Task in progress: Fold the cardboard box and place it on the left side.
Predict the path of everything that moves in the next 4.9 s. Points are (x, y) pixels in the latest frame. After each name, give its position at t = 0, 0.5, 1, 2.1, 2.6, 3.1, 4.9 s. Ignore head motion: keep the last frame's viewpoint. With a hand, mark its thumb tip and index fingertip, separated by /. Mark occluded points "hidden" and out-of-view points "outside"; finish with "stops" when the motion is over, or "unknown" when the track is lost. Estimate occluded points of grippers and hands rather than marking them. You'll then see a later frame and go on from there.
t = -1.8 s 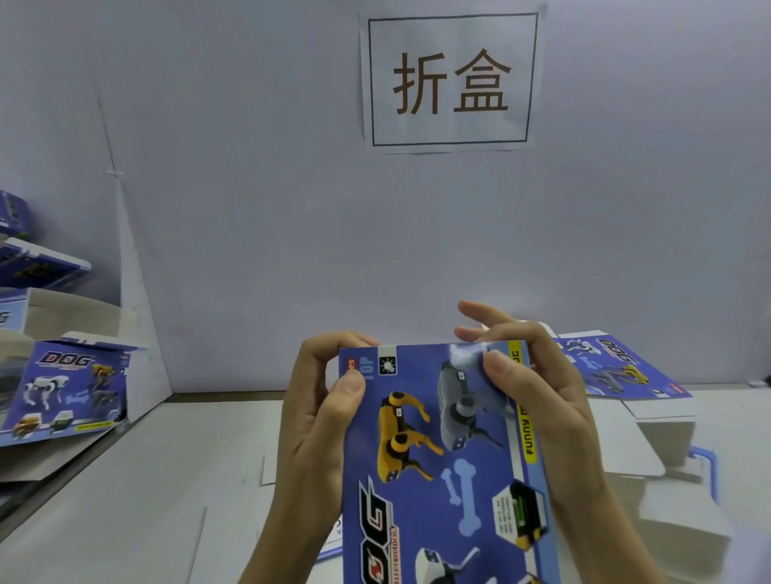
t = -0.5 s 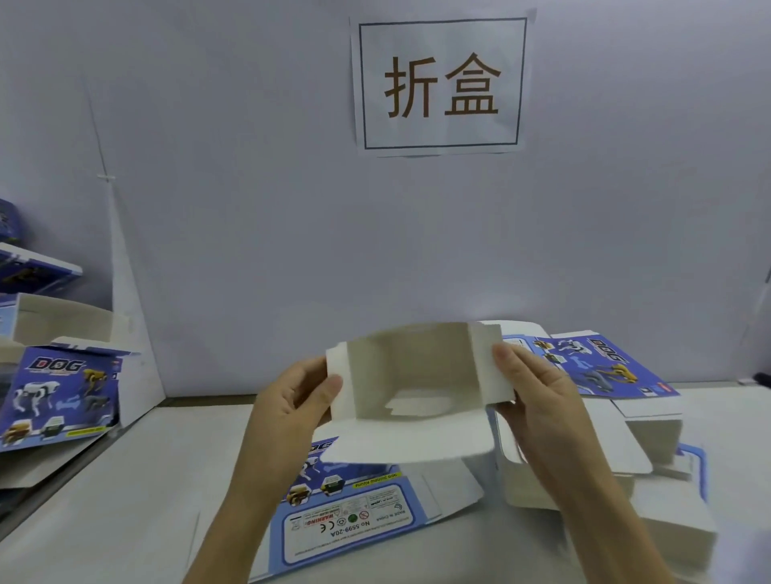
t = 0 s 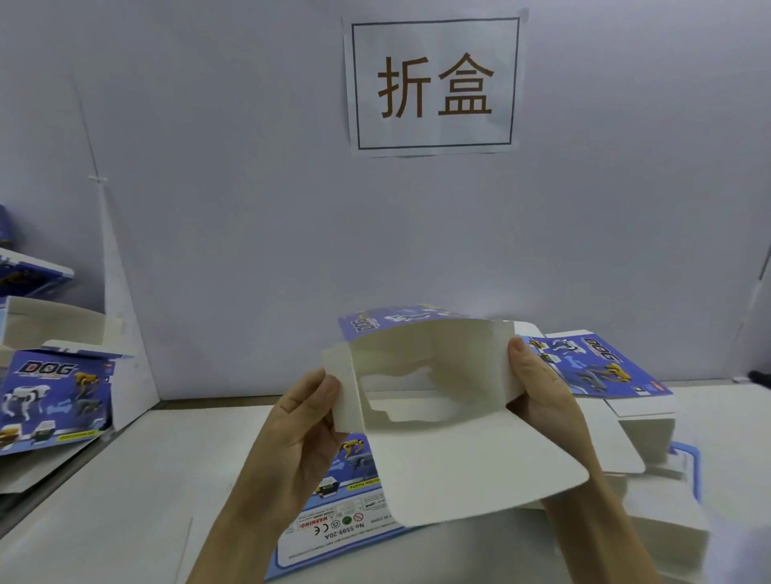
blue DOG toy box: (428, 379) (353, 377) (333, 336) (369, 352) (352, 348) (350, 341) outside
left hand: (342, 373)/(361, 363) (298, 366)/(323, 346) (287, 362)/(247, 337) (337, 374)/(285, 349) (311, 369)/(278, 336) (303, 367)/(273, 337) (201, 244)/(204, 224)
right hand: (510, 342)/(476, 337) (537, 311)/(479, 332) (500, 353)/(494, 324) (523, 366)/(524, 326) (539, 350)/(506, 343) (518, 342)/(489, 328) (421, 395)/(411, 390)

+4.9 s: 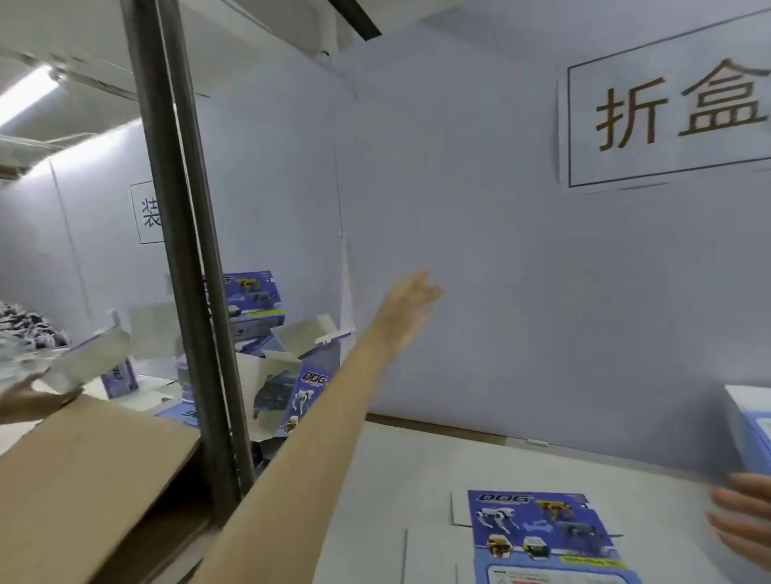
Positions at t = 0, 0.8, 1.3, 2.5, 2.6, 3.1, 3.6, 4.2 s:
blue DOG toy box: (542, 548) (532, 542) (534, 428) (580, 480) (578, 484) (570, 501) (603, 460) (606, 443)
left hand: (432, 289)/(433, 271) (572, 582)/(578, 554) (521, 410)/(518, 393) (570, 451)/(563, 416) (602, 463)/(571, 426) (602, 533)/(573, 470) (606, 469)/(560, 422) (574, 439)/(543, 410)
right hand: (670, 475)/(649, 463) (664, 532)/(644, 509) (701, 466)/(715, 417) (575, 435)/(604, 410) (580, 444)/(602, 419) (619, 434)/(613, 425) (684, 449)/(658, 453) (732, 473)/(722, 485)

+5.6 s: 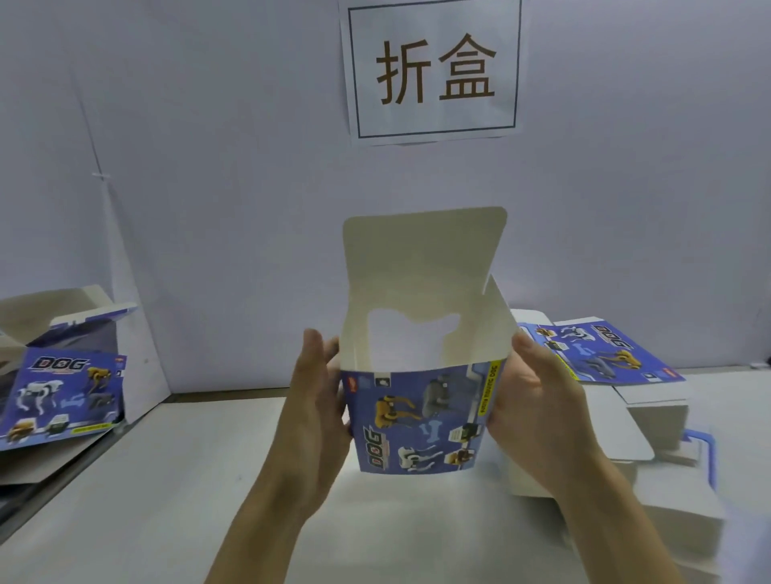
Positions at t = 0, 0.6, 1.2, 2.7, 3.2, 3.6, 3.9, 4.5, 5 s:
blue DOG toy box: (419, 385) (401, 398) (424, 399) (414, 377) (416, 386) (418, 386) (403, 384) (366, 410) (360, 410)
left hand: (328, 334)/(380, 321) (373, 384)/(367, 355) (378, 384)/(383, 353) (368, 360)/(375, 327) (480, 471)/(353, 300) (465, 456)/(385, 301) (445, 457)/(387, 317) (440, 468)/(421, 327) (441, 463)/(413, 322)
right hand: (495, 332)/(438, 312) (451, 374)/(418, 340) (484, 376)/(443, 361) (461, 369)/(465, 384) (469, 347)/(459, 384) (478, 347)/(468, 346) (498, 355)/(442, 333) (467, 366)/(431, 326) (455, 339)/(434, 342)

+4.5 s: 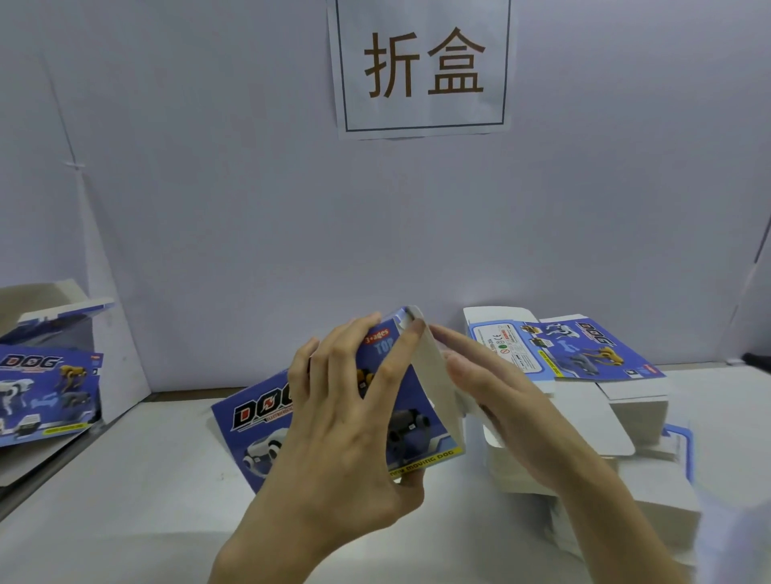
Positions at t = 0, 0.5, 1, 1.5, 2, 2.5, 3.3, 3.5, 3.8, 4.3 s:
blue DOG toy box: (349, 409) (343, 409) (342, 414) (341, 414) (348, 424) (380, 462) (403, 467) (398, 466) (337, 424) (405, 353)
left hand: (425, 467)/(406, 324) (425, 462)/(398, 319) (430, 468)/(379, 319) (425, 452)/(369, 320) (429, 426)/(351, 315) (344, 368)/(335, 345) (351, 362)/(345, 358) (347, 361)/(339, 358) (243, 328)/(240, 340) (392, 383)/(353, 319)
right hand: (452, 363)/(417, 323) (441, 336)/(419, 340) (480, 348)/(445, 357) (422, 351)/(397, 313) (412, 386)/(408, 312) (437, 342)/(427, 309) (457, 334)/(429, 337) (455, 338)/(426, 345) (418, 422)/(394, 334) (462, 365)/(459, 346)

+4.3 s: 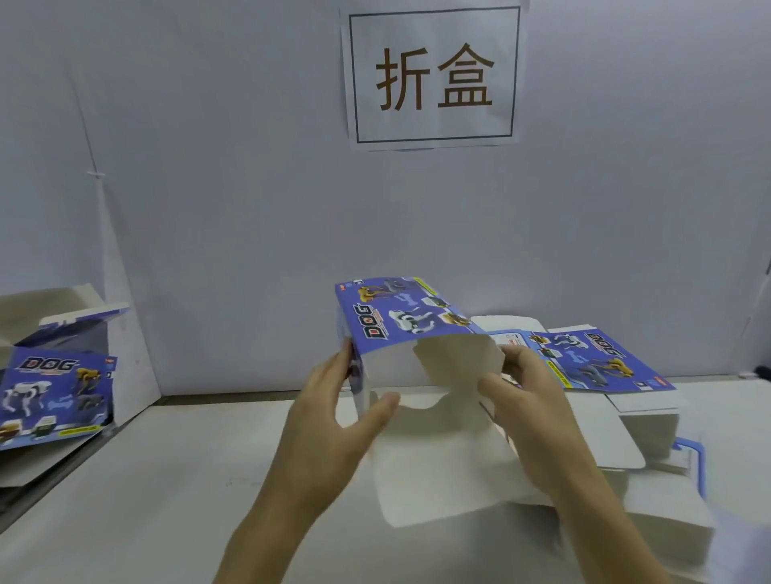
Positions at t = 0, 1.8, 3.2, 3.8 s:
blue DOG toy box: (416, 361) (354, 335) (367, 356) (354, 350)
left hand: (403, 391)/(365, 328) (263, 364)/(299, 338) (262, 358)/(297, 341) (258, 349)/(288, 343)
right hand: (472, 375)/(469, 356) (526, 341)/(495, 341) (543, 334)/(522, 337) (510, 357)/(490, 334)

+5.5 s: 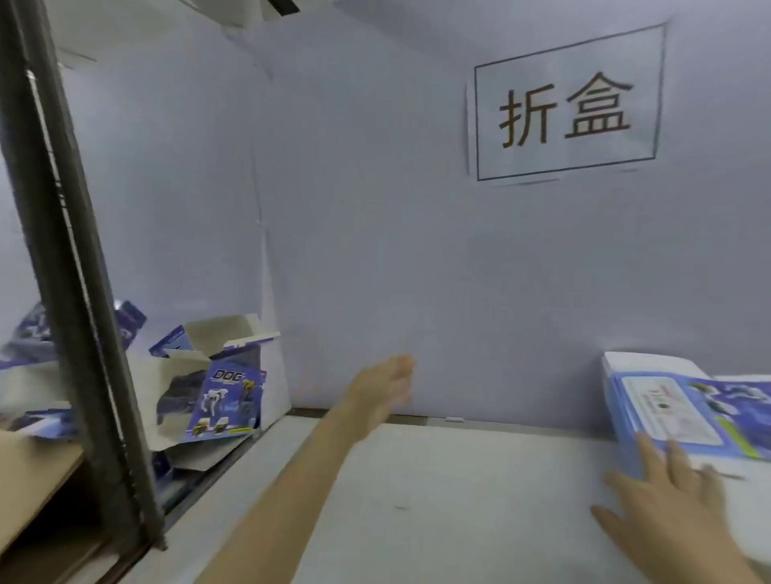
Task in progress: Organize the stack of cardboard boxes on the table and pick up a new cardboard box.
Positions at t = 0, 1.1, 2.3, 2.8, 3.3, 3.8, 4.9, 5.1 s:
stack of flat box blanks: (699, 452) (758, 492) (487, 502) (505, 535) (511, 560) stops
flat blue DOG box blank: (705, 415) (729, 424) (466, 460) (503, 470) (476, 472) (505, 401) (429, 368) (487, 364)

